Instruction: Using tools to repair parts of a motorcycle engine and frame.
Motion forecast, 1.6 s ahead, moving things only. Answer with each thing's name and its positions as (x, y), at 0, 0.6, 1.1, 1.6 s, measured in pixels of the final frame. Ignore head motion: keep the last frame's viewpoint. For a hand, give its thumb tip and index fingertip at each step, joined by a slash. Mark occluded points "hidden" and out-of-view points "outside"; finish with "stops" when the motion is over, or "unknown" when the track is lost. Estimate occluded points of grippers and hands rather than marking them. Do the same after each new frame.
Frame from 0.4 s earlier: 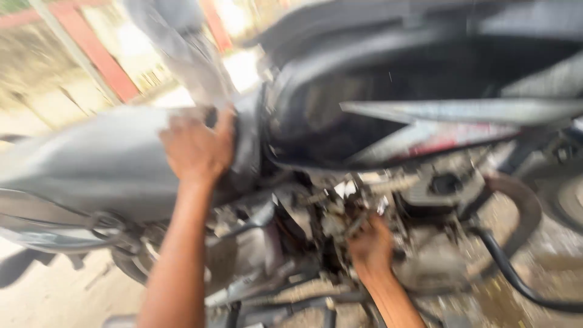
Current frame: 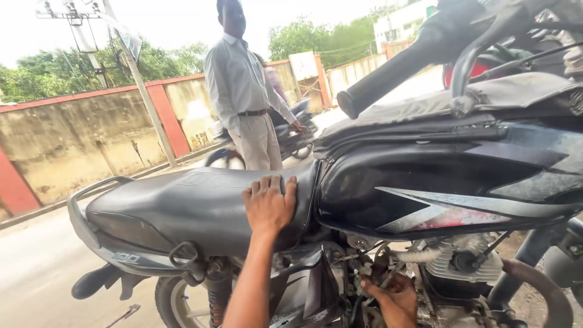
left hand: (292, 180)/(277, 178) (291, 203)/(273, 185) (364, 314)/(358, 305) (357, 276)/(350, 277)
right hand: (366, 280)/(383, 274) (380, 312)/(412, 287) (390, 313)/(367, 281) (390, 320)/(377, 292)

